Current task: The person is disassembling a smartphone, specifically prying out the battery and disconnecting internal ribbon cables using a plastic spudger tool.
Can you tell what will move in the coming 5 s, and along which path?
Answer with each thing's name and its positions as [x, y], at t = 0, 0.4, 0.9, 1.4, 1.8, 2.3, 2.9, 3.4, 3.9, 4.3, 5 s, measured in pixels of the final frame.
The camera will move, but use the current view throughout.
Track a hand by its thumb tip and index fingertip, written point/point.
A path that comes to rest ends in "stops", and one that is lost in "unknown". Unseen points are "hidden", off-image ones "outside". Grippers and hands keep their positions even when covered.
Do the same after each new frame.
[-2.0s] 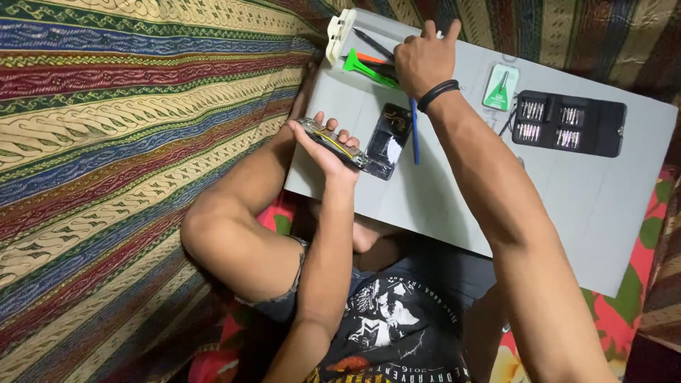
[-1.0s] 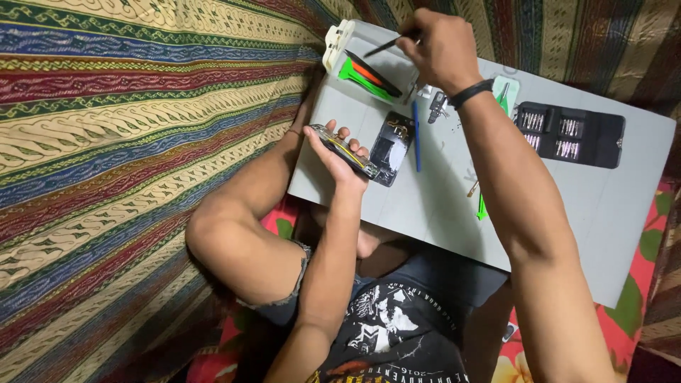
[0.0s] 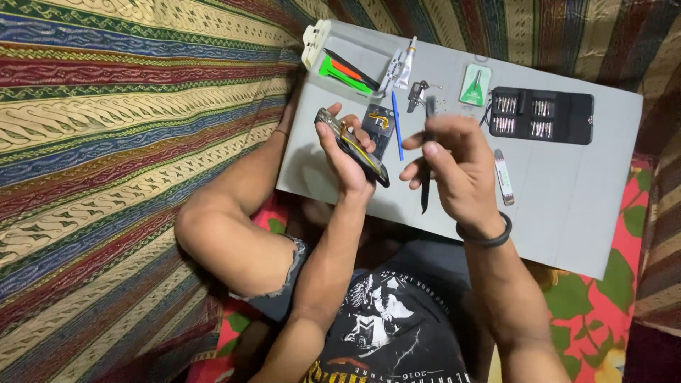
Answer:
opened smartphone with yellow-edged battery: [352, 147] [357, 152] [354, 154] [348, 158] [345, 160] [345, 164] [353, 164] [353, 164] [352, 166] [350, 168] [356, 165]
black plastic spudger: [428, 155] [472, 156] [467, 188] [427, 221] [427, 220] [428, 222] [442, 219] [446, 205] [435, 213] [434, 216] [445, 208]
left hand: [312, 124]/[335, 107] [317, 132]/[337, 110] [313, 141]/[332, 112] [311, 171]/[319, 121] [314, 179]/[316, 124] [321, 188]/[314, 128] [325, 186]/[324, 129] [324, 186]/[325, 126] [330, 190]/[327, 129] [328, 196]/[323, 134] [335, 188]/[337, 129]
right hand: [432, 144]/[429, 118] [454, 165]/[440, 147] [424, 180]/[422, 168] [389, 196]/[388, 191] [389, 193]/[387, 189] [389, 195]/[390, 190] [406, 198]/[397, 198] [403, 193]/[400, 187] [390, 197]/[390, 187] [388, 194]/[392, 187] [390, 196]/[394, 192]

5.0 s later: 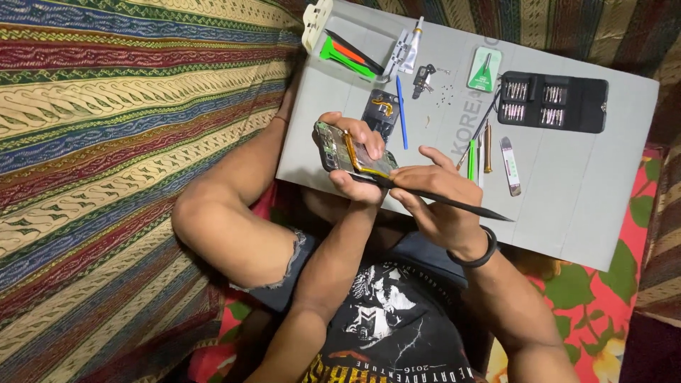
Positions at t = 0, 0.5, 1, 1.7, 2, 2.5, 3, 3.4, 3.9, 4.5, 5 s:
black plastic spudger: [447, 201] [433, 202] [436, 197] [433, 206] [435, 205] [426, 207] [428, 206] [436, 202] [440, 204] [434, 216] [445, 216]
left hand: [332, 179]/[335, 116] [336, 178]/[328, 117] [330, 180]/[322, 120] [331, 184]/[331, 117] [336, 182]/[334, 117] [340, 190]/[326, 121] [340, 188]/[327, 121] [328, 176]/[330, 116] [318, 180]/[332, 119] [311, 190]/[332, 124] [320, 190]/[341, 121]
right hand: [390, 188]/[394, 184] [381, 180]/[388, 176] [383, 183]/[391, 177] [382, 189]/[382, 181] [380, 184]/[383, 180] [377, 180]/[385, 179] [379, 177]/[388, 178] [380, 182]/[389, 178] [380, 186]/[389, 182] [379, 194]/[387, 190] [388, 196]/[397, 192]

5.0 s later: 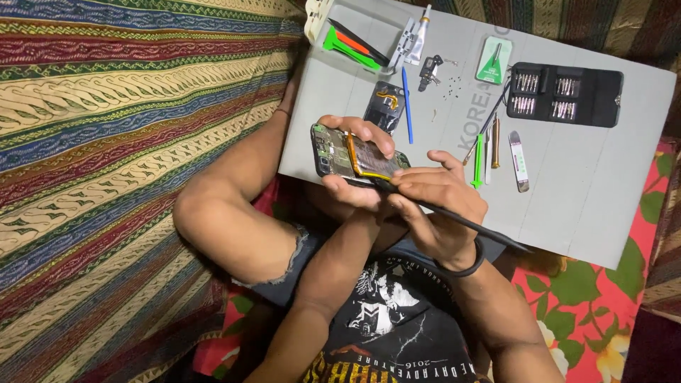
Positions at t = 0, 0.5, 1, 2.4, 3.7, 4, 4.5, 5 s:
opened smartphone with yellow-edged battery: [359, 156] [356, 160] [356, 158] [350, 163] [348, 168] [346, 171] [347, 166] [352, 165]
left hand: [320, 188]/[343, 116] [342, 190]/[334, 124] [351, 186]/[337, 122] [362, 203]/[330, 126] [338, 200]/[321, 137] [345, 202]/[320, 134] [344, 194]/[316, 133] [347, 196]/[328, 134]

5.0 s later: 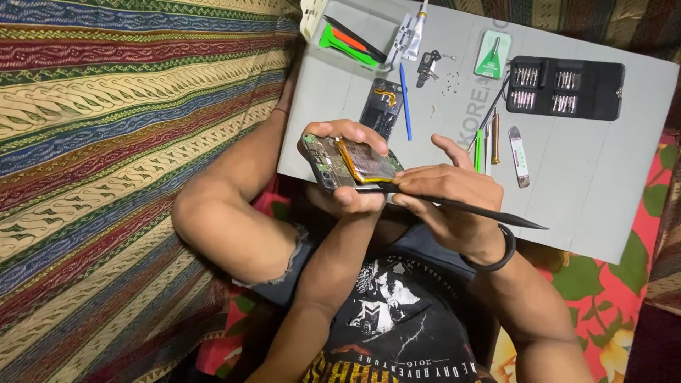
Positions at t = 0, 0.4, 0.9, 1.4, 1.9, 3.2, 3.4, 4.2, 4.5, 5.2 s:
opened smartphone with yellow-edged battery: [351, 163] [349, 165] [349, 165] [351, 158] [348, 163] [343, 154] [341, 158] [342, 155] stops
black plastic spudger: [461, 206] [449, 217] [452, 214] [469, 204] [466, 206] [460, 201] [456, 206] [428, 238] [467, 201] [445, 213]
left hand: [346, 194]/[326, 131] [347, 195]/[325, 134] [352, 197]/[320, 129] [337, 189]/[324, 121] [323, 194]/[319, 126] [319, 182]/[313, 117] [317, 188]/[306, 124] [315, 186]/[311, 121] [313, 170]/[313, 112] [322, 173]/[319, 115]

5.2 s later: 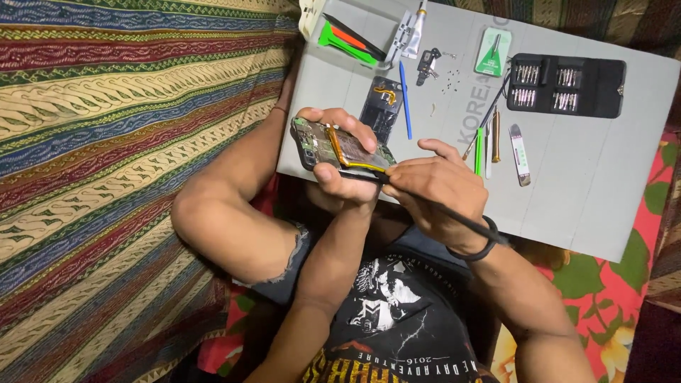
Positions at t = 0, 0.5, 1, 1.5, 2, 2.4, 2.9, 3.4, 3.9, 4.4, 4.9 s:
black plastic spudger: [444, 211] [427, 235] [448, 203] [425, 229] [453, 194] [438, 215] [425, 236] [453, 192] [434, 226] [445, 213] [458, 192]
left hand: [320, 171]/[317, 114] [320, 175]/[315, 115] [319, 171]/[319, 113] [328, 171]/[320, 112] [327, 169]/[319, 111] [332, 179]/[318, 117] [346, 181]/[323, 114] [320, 169]/[313, 112] [330, 176]/[317, 113] [325, 174]/[318, 112] [320, 173]/[316, 110]

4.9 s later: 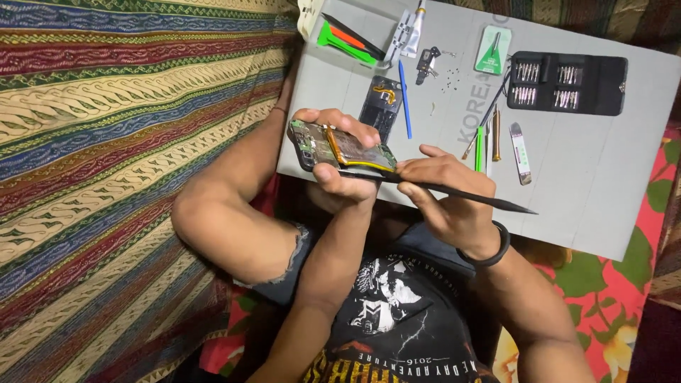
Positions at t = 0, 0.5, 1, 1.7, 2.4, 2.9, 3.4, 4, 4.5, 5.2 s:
opened smartphone with yellow-edged battery: [342, 149] [339, 156] [342, 152] [354, 125] [347, 129] [347, 131] [355, 124] [355, 126] [358, 126] [348, 128]
black plastic spudger: [458, 193] [446, 209] [432, 228] [448, 196] [431, 204] [427, 216] [445, 197] [442, 203] [443, 204] [491, 172]
left hand: [319, 174]/[315, 111] [334, 183]/[315, 117] [329, 177]/[317, 113] [344, 131]/[366, 75] [357, 146]/[334, 93] [358, 148]/[335, 93] [364, 135]/[349, 86] [363, 141]/[347, 88] [359, 137]/[348, 90] [331, 119]/[349, 87]
right hand: [398, 182]/[401, 175] [390, 179]/[392, 172] [389, 181]/[389, 180] [390, 163]/[394, 153] [390, 163]/[387, 159] [391, 166]/[387, 161] [394, 157]/[393, 152] [394, 162]/[393, 160] [396, 164]/[395, 162] [437, 158]/[438, 149]

